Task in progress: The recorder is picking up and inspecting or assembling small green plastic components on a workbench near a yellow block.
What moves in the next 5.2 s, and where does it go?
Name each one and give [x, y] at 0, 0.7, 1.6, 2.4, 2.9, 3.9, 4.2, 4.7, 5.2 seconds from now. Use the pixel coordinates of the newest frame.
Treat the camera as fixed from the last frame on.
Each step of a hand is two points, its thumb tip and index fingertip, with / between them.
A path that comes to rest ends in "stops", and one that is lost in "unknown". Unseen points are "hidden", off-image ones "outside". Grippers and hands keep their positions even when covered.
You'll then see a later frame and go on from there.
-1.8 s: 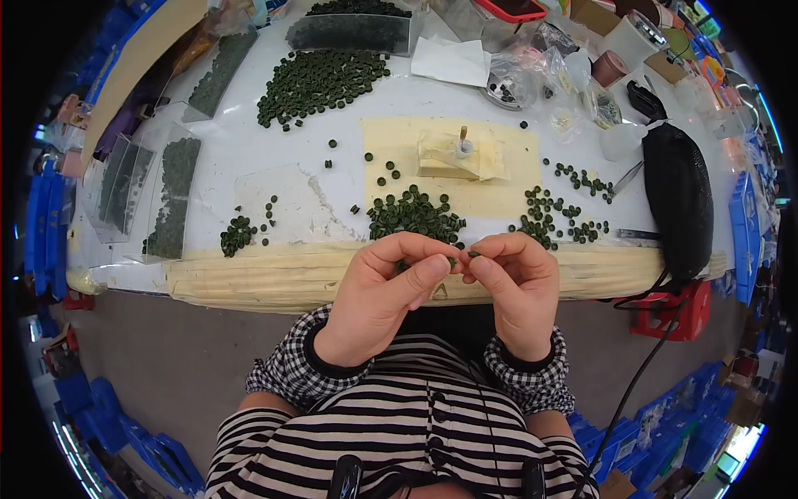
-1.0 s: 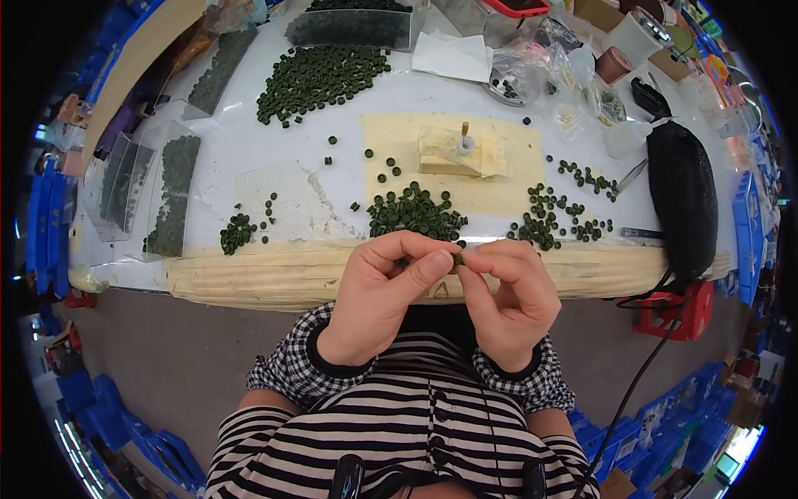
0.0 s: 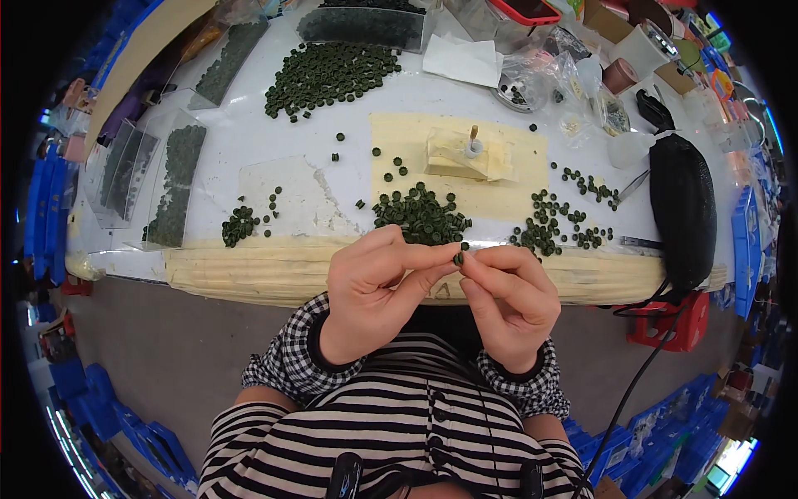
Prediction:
small green plastic cap: hidden hidden hidden hidden hidden [440, 259] [441, 267] [454, 267] [454, 268]
small green plastic insert: hidden hidden hidden hidden [530, 221] [474, 265] [468, 265] [461, 265] [458, 268]
left hand: [444, 268]/[453, 241] [445, 265]/[459, 242] [444, 271]/[454, 252] [340, 194]/[354, 176] [334, 208]/[357, 226] [430, 266]/[451, 244] [431, 274]/[451, 249] [444, 281]/[450, 257] [439, 275]/[452, 255]
right hand: [463, 280]/[464, 258] [464, 278]/[465, 255] [459, 282]/[463, 261] [523, 235]/[527, 230] [534, 234]/[540, 228] [473, 275]/[479, 261] [466, 276]/[474, 264] [460, 275]/[465, 263] [462, 283]/[463, 261]

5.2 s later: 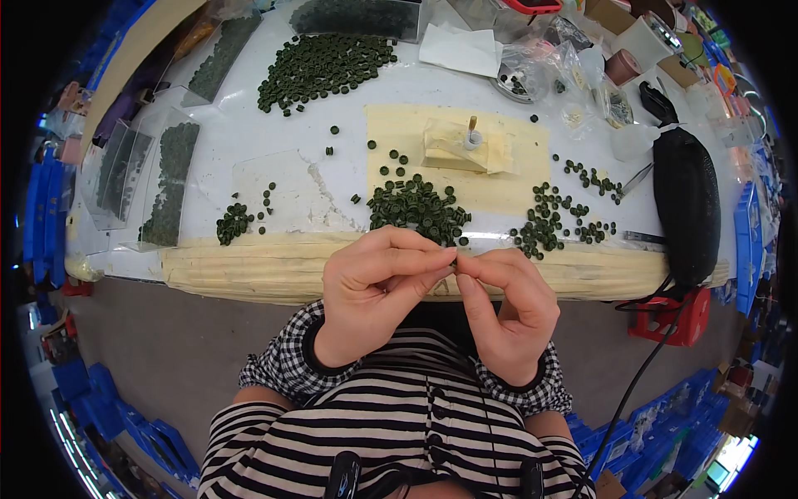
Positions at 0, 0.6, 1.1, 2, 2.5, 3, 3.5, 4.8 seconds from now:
small green plastic cap: hidden hidden hidden hidden hidden hidden [418, 236] [451, 260]
left hand: [437, 271]/[450, 251] [432, 268]/[444, 251] [437, 266]/[446, 248] [436, 262]/[445, 244] [395, 221]/[398, 202] [312, 201]/[326, 171] [400, 230]/[435, 215] [437, 258]/[459, 268]
right hand: [461, 279]/[462, 257] [458, 284]/[457, 259] [460, 281]/[457, 255] [456, 279]/[453, 255] [542, 241]/[552, 227] [521, 235]/[527, 228] [496, 262]/[504, 257] [457, 270]/[467, 268]

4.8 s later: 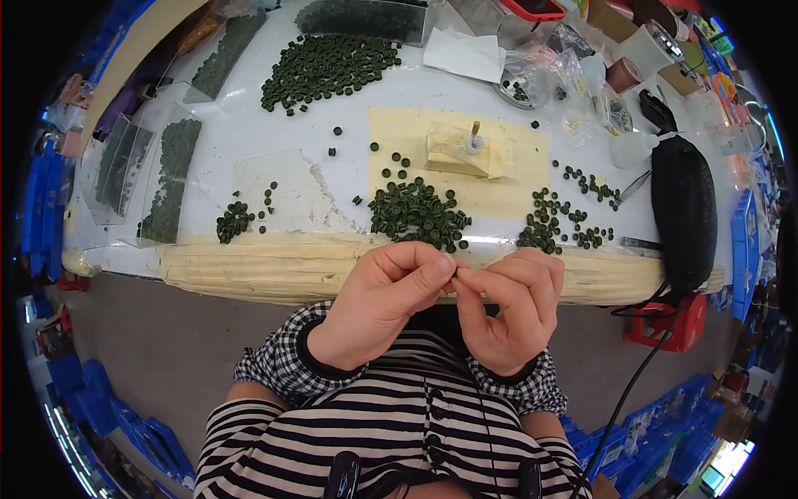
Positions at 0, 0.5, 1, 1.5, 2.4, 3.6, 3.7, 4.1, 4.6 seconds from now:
small green plastic cap: [451, 263] [457, 261] [454, 259] [457, 259] [456, 262] [442, 240] [421, 223] hidden hidden
small green plastic insert: hidden [462, 261] [458, 259] [460, 259] [459, 262] [444, 240] [424, 223] hidden hidden
left hand: [437, 261]/[459, 271] [449, 276]/[461, 255] [443, 269]/[456, 249] [443, 260]/[460, 237] [443, 267]/[462, 244] [426, 249]/[440, 226] [411, 232]/[421, 211] [349, 204]/[347, 174] [290, 187]/[321, 166]
right hand: [456, 273]/[467, 271] [459, 277]/[469, 264] [458, 283]/[461, 264] [459, 289]/[459, 259] [458, 286]/[460, 263] [476, 268]/[480, 241] [518, 244]/[527, 225] [525, 230]/[534, 224] [521, 229]/[530, 224]

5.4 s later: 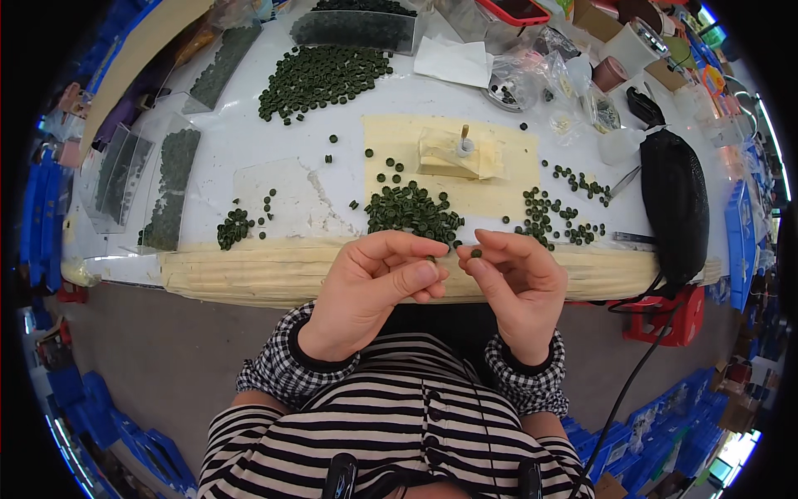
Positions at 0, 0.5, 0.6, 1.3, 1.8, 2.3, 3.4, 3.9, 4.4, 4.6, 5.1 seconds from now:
small green plastic cap: [433, 259] [442, 262] [444, 261] [456, 264] [453, 258] hidden [453, 270] [458, 262] stops
small green plastic insert: [476, 253] [480, 262] [475, 264] [461, 264] [456, 258] hidden [455, 270] [461, 262] stops
left hand: [418, 267]/[437, 249] [427, 270]/[447, 244] [430, 269]/[447, 243] [439, 277]/[449, 258] [434, 270]/[446, 251] [432, 264]/[452, 250] [440, 275]/[451, 258] [442, 265]/[454, 250] [442, 269]/[456, 251] [442, 270]/[453, 252] [439, 268]/[450, 251]
right hand: [472, 264]/[476, 237] [474, 274]/[482, 257] [472, 272]/[479, 260] [462, 274]/[465, 259] [457, 280]/[459, 258] [459, 278]/[462, 256] [458, 283]/[461, 267] [462, 282]/[464, 257] stops

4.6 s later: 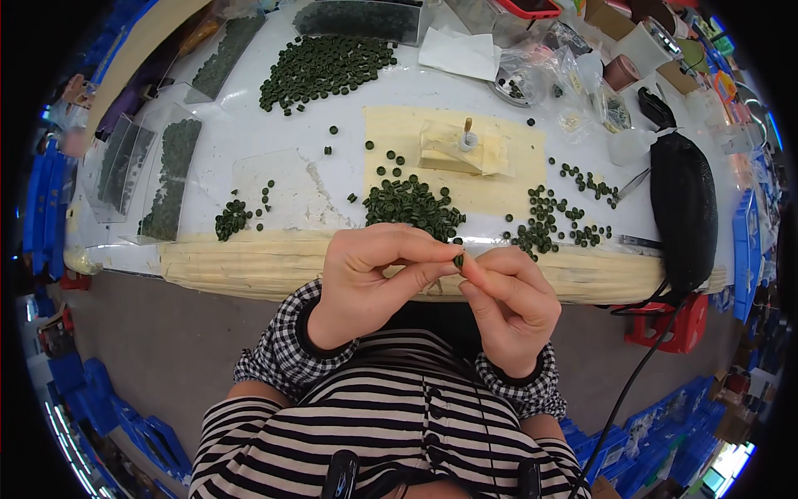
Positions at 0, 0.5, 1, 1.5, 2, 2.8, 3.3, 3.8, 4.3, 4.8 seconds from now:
small green plastic cap: [458, 261] [454, 260] [450, 242] hidden hidden hidden hidden hidden hidden hidden
small green plastic insert: [460, 261] [457, 260] [453, 242] hidden hidden hidden hidden hidden hidden hidden
small green plastic wheel: [353, 197] [353, 197] [353, 197] [353, 197] [353, 197] [353, 197] [355, 175] [357, 151] [418, 177] [436, 185]
left hand: [441, 268]/[453, 250] [438, 266]/[450, 249] [428, 245]/[442, 228] [351, 182]/[358, 165] [331, 148]/[335, 120] [355, 190]/[366, 175] [342, 217]/[358, 193] [341, 148]/[366, 143] [398, 169]/[429, 174] [416, 190]/[431, 178]
right hand: [460, 285]/[461, 260] [460, 280]/[459, 255] [458, 272]/[457, 243] [493, 246]/[497, 223] [491, 243]/[492, 222] unknown

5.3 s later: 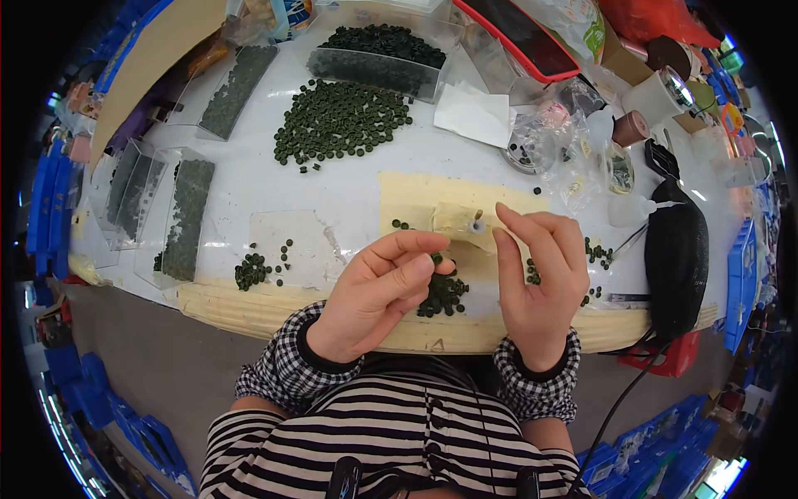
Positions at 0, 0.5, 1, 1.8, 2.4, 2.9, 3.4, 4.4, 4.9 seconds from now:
glue applicator needle with wooden handle: [478, 216] [506, 237] [475, 258] [487, 222] stops
left hand: [421, 259]/[443, 241] [418, 256]/[443, 244] [422, 262]/[444, 249] [430, 275]/[431, 252] stops
right hand: [497, 240]/[504, 211] [511, 237]/[525, 225] [499, 246]/[489, 242] [494, 225]/[501, 215] [453, 294]/[449, 264] [451, 291]/[447, 264] [453, 289]/[446, 262] [462, 279]/[462, 256] [445, 290]/[441, 256]

